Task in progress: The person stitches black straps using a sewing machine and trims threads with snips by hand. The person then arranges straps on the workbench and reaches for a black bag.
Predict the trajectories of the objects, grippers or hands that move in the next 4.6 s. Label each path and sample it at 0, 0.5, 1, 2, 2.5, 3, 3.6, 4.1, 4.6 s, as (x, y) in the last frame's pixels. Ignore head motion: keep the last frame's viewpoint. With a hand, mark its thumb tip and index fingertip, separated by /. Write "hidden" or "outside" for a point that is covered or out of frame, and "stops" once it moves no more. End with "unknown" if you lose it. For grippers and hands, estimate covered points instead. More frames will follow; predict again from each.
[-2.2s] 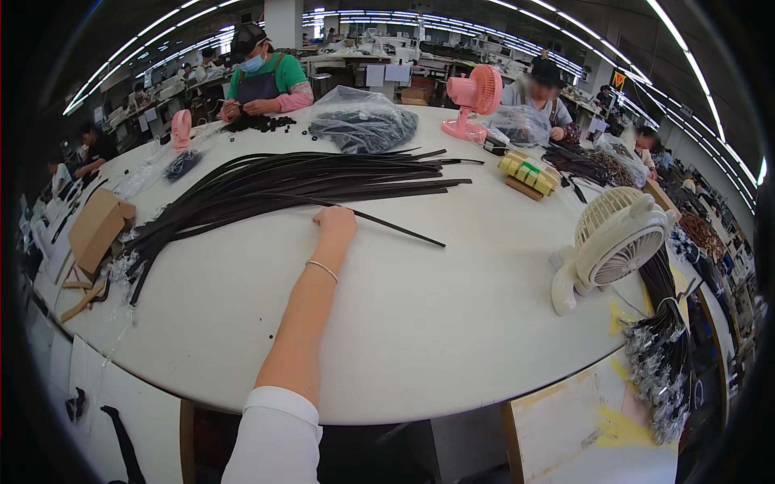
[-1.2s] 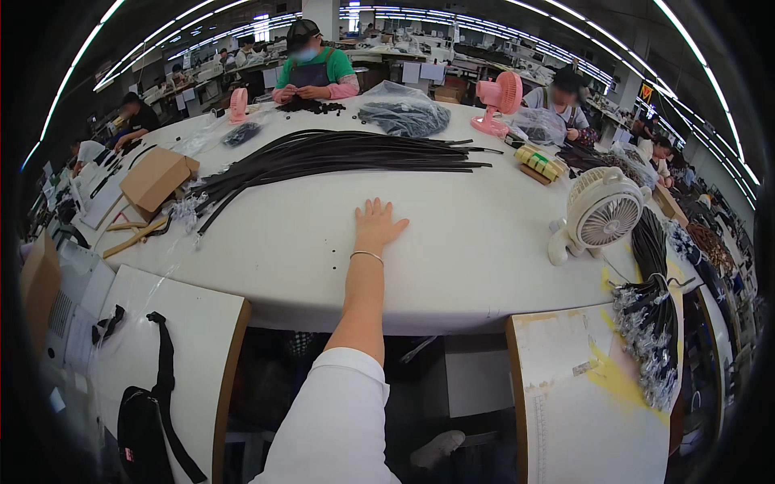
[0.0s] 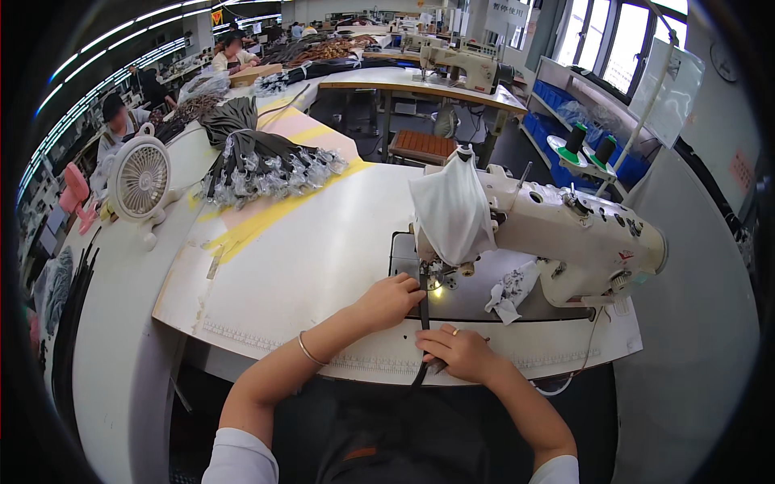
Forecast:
black strap: (425, 339) (424, 321) (425, 315) (424, 304) (422, 302) (424, 301) (425, 280) (423, 290) (424, 298)
left hand: (413, 305)/(423, 290) (416, 319)/(419, 304) (413, 318)/(418, 307) (413, 320)/(420, 310) (413, 320)/(417, 308) (417, 322)/(421, 310) (422, 322)/(424, 310) (418, 321)/(422, 308) (414, 320)/(421, 306)

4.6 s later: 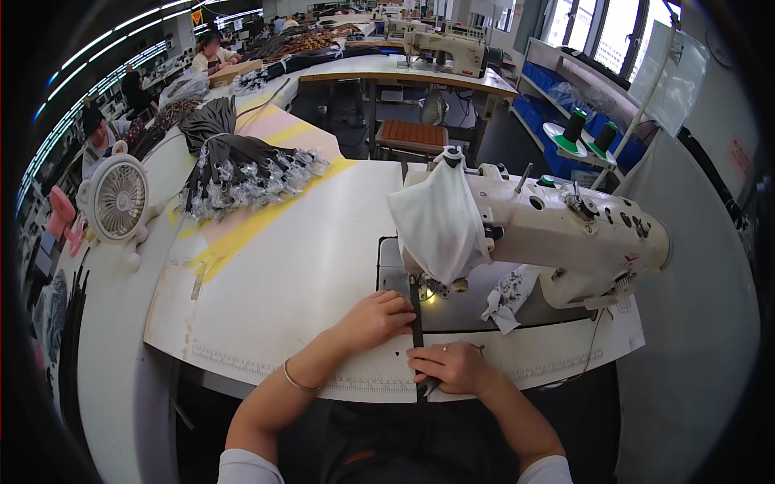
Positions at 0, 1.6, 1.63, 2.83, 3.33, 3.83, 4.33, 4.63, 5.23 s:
black strap: (415, 309) (414, 295) (414, 295) (405, 205) (405, 186) (405, 179) (357, 211) (357, 215) (351, 215)
thread snips: (430, 386) (430, 382) (430, 382) (497, 370) hidden hidden hidden hidden hidden
left hand: (407, 332)/(413, 317) (408, 334)/(414, 305) (408, 334)/(414, 305) (404, 313)/(412, 302) (407, 273)/(413, 264) (409, 273)/(413, 259) (403, 290)/(394, 287) (406, 291)/(402, 286) (406, 287)/(403, 282)
right hand: (420, 375)/(417, 365) (422, 373)/(419, 365) (422, 373)/(419, 365) (485, 353)/(487, 344) (541, 327)/(541, 316) (673, 231)/(674, 235) (672, 244)/(669, 251) (661, 264)/(653, 263) (667, 264)/(660, 266)

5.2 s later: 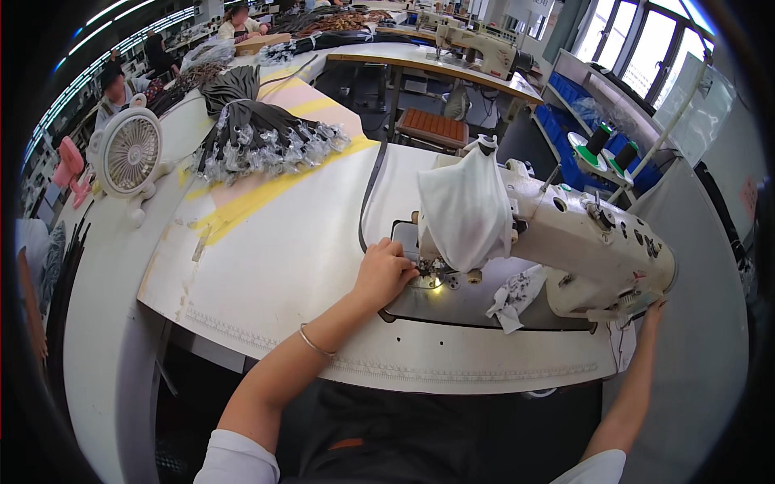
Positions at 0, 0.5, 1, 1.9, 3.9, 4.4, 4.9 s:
left hand: (415, 274)/(412, 268) (415, 272)/(413, 266) (417, 270)/(412, 261) (423, 307)/(422, 300) unknown
right hand: (668, 291)/(661, 292) (676, 276)/(674, 282) (675, 276)/(669, 280) (670, 308)/(668, 302) unknown

